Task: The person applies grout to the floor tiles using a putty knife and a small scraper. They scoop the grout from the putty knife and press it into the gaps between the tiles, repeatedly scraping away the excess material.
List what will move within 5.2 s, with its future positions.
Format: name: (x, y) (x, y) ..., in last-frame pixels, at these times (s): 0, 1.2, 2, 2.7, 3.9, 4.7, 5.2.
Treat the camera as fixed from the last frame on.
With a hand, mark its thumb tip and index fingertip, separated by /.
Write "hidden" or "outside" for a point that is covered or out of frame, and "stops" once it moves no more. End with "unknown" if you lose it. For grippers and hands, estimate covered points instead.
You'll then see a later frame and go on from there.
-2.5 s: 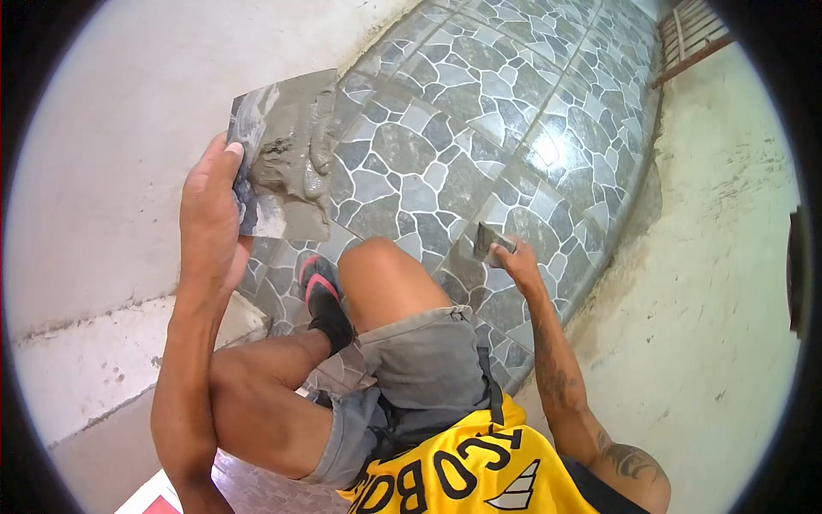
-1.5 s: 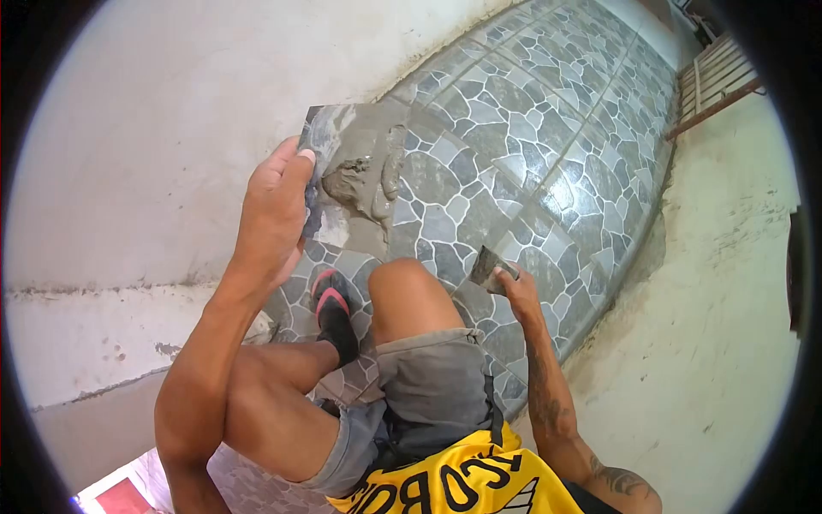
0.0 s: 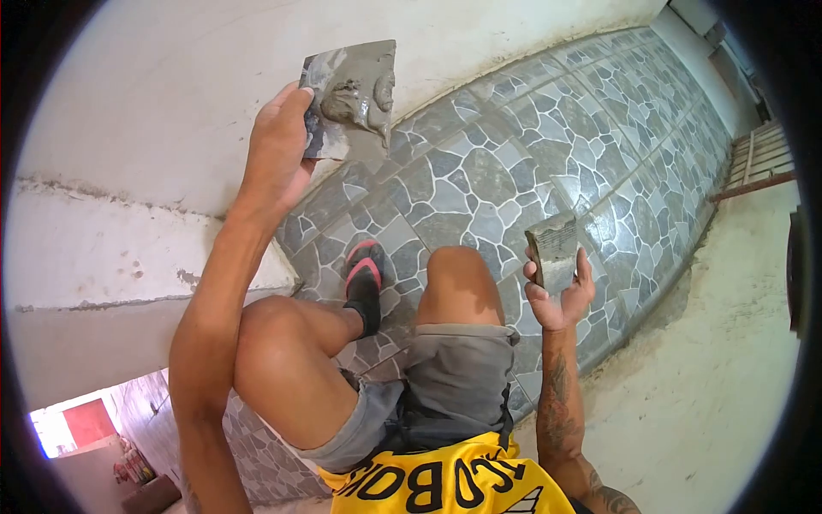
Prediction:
wide metal putty knife: (345, 102) (344, 221) (330, 228) (325, 253) (331, 259) (332, 255) (333, 252)
small rubber grout scraper: (554, 252) (373, 203) (388, 215) (394, 202) (404, 216) (418, 243) (429, 256)
left hand: (309, 90)/(332, 84) (318, 214)/(322, 214) (304, 224)/(307, 223) (301, 251)/(307, 247) (305, 255)/(311, 254) (308, 251)/(314, 251) (307, 247)/(311, 248)
right hand: (585, 253)/(551, 231) (396, 222)/(367, 194) (405, 224)/(388, 207) (398, 207)/(397, 195) (417, 218)/(403, 212) (431, 246)/(419, 238) (444, 260)/(432, 253)

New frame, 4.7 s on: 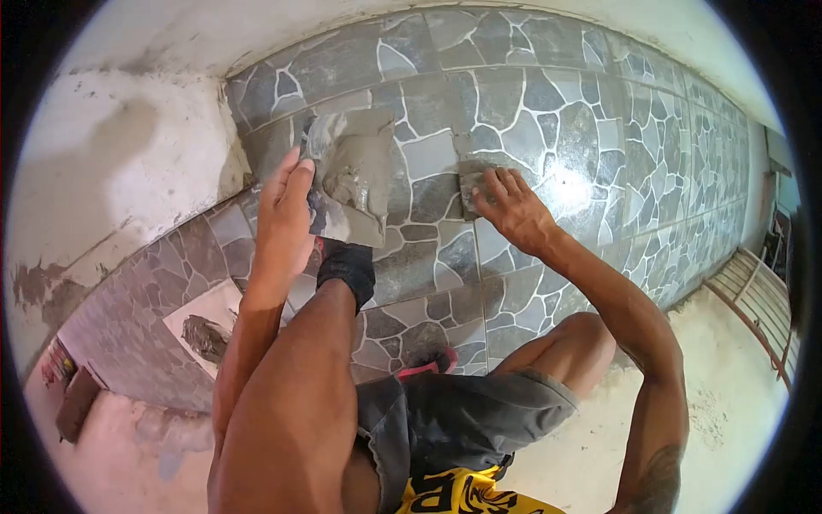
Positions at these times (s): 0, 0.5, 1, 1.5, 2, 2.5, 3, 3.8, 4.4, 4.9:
wide metal putty knife: (347, 177) (351, 175) (373, 176) (389, 173) (424, 183) (440, 194) (405, 172) (410, 173) (414, 174) (408, 170)
small rubber grout scraper: (478, 193) (484, 218) (490, 237) (485, 243) (525, 235) (488, 221) (481, 239) (483, 270) (491, 280) (491, 284)
left hand: (305, 162)/(309, 153) (306, 157)/(306, 147) (328, 159)/(326, 150) (357, 153)/(364, 140) (390, 152)/(391, 140) (413, 165)/(414, 163) (370, 144)/(376, 162) (377, 143)/(378, 133) (383, 145)/(382, 136) (381, 144)/(386, 133)
right hand: (496, 208)/(483, 188) (502, 233)/(490, 216) (511, 255)/(501, 236) (500, 263)/(491, 240) (545, 274)/(537, 222) (517, 261)/(502, 212) (498, 256)/(486, 236) (496, 291)/(490, 273) (501, 301)/(496, 283) (499, 304)/(493, 282)

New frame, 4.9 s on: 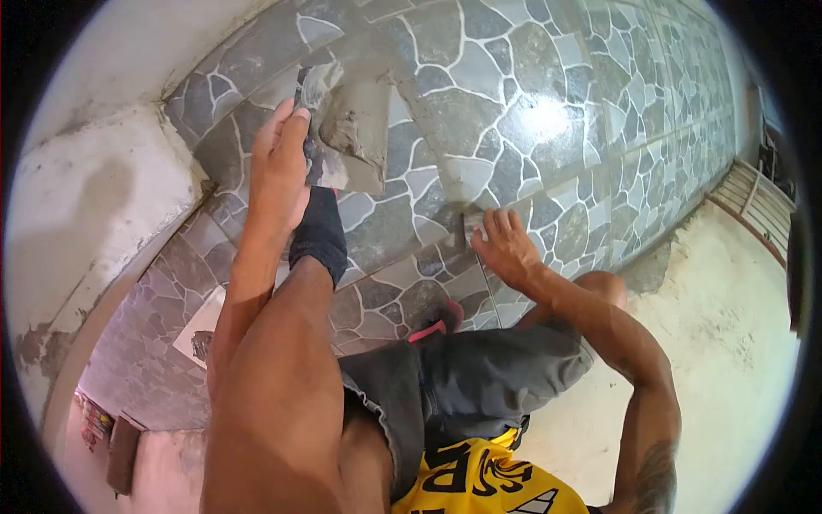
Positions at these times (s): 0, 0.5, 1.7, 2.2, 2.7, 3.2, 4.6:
wide metal putty knife: (343, 128) (286, 124) (339, 99) (403, 101) (419, 90) (418, 101) (298, 60)
small rubber grout scraper: (477, 227) (366, 37) (496, 222) (528, 132) (470, 123) (483, 118) (470, 233)
left hand: (304, 110)/(315, 99) (239, 124)/(242, 115) (298, 88)/(297, 85) (360, 85)/(365, 78) (376, 75)/(399, 71) (369, 87)/(372, 95) (252, 66)/(255, 59)
right hand: (489, 247)/(478, 225) (382, 54)/(386, 37) (513, 223)/(499, 219) (558, 181)/(533, 132) (480, 184)/(489, 121) (489, 158)/(496, 115) (485, 250)/(477, 231)

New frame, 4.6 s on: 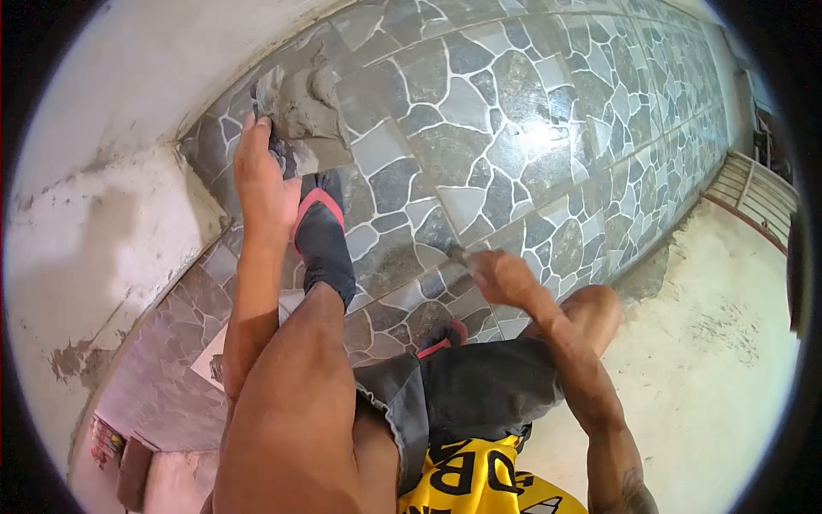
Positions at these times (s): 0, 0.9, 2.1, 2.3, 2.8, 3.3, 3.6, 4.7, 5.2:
wide metal putty knife: (302, 113) (266, 141) (272, 165) (273, 158) (271, 160) (330, 123) (430, 96) (626, 120) (691, 290)
small rubber grout scraper: (466, 257) (397, 105) (409, 80) (380, 153) (369, 112) (484, 266) (467, 263) (594, 381) (613, 453)
left hand: (263, 122)/(264, 111) (226, 155)/(237, 140) (230, 176)/(238, 164) (241, 171)/(232, 155) (267, 187)/(233, 158) (297, 120)/(291, 103) (412, 75)/(410, 63) (650, 104)/(636, 96) (718, 279)/(704, 271)
right hand: (481, 272)/(472, 254) (415, 117)/(408, 110) (412, 96)/(416, 85) (402, 166)/(397, 156) (392, 129)/(375, 118) (491, 279)/(488, 258) (464, 285)/(466, 263) (597, 396)/(588, 371) (615, 481)/(620, 441)

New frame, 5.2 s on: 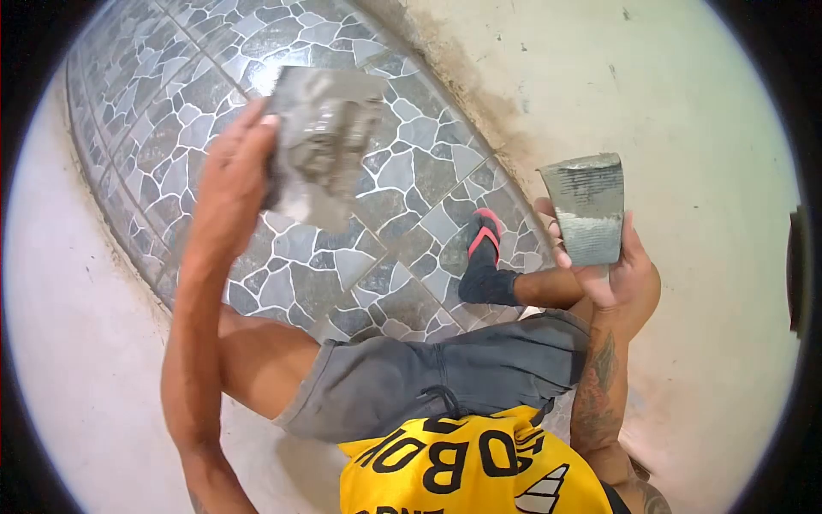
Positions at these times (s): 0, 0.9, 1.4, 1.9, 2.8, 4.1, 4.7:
wide metal putty knife: (321, 146) (401, 199) (329, 151) (340, 160) (370, 185) (375, 170) (390, 177)
small rubber grout scraper: (586, 208) (470, 208) (486, 225) (414, 237) (410, 237) (455, 194) (467, 189)
left hand: (275, 119)/(287, 100) (369, 171)/(386, 153) (281, 141)/(289, 122) (292, 144)/(308, 130) (323, 154)/(342, 153) (331, 149)/(319, 132) (347, 150)/(349, 137)
right hand: (635, 208)/(575, 183) (500, 249)/(478, 200) (504, 200)/(469, 212) (419, 253)/(419, 228) (416, 254)/(416, 233) (462, 218)/(457, 195) (471, 207)/(468, 185)

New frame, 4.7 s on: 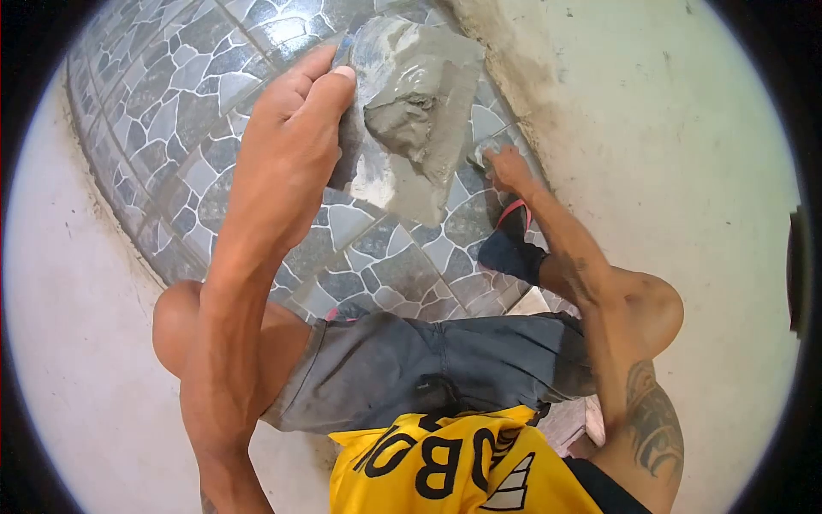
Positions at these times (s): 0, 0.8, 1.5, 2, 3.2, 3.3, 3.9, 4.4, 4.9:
wide metal putty knife: (405, 116) (392, 118) (397, 103) (399, 109) (364, 120) (364, 120) (375, 113) (378, 109) (371, 104)
small rubber grout scraper: (484, 155) (506, 143) (485, 93) (467, 107) (506, 136) (504, 136) (496, 138) (487, 150) (485, 146)
left hand: (350, 70)/(355, 62) (347, 85)/(365, 79) (359, 82)/(377, 85) (365, 87)/(386, 88) (304, 82)/(292, 79) (308, 85)/(294, 81) (324, 77)/(312, 71) (332, 71)/(323, 65) (320, 68)/(324, 65)
right hand: (487, 175)/(486, 151) (513, 167)/(506, 144) (529, 145)/(486, 76) (526, 147)/(482, 101) (513, 152)/(514, 133) (514, 153)/(512, 135) (511, 161)/(505, 142) (493, 168)/(494, 153) (491, 173)/(487, 152)

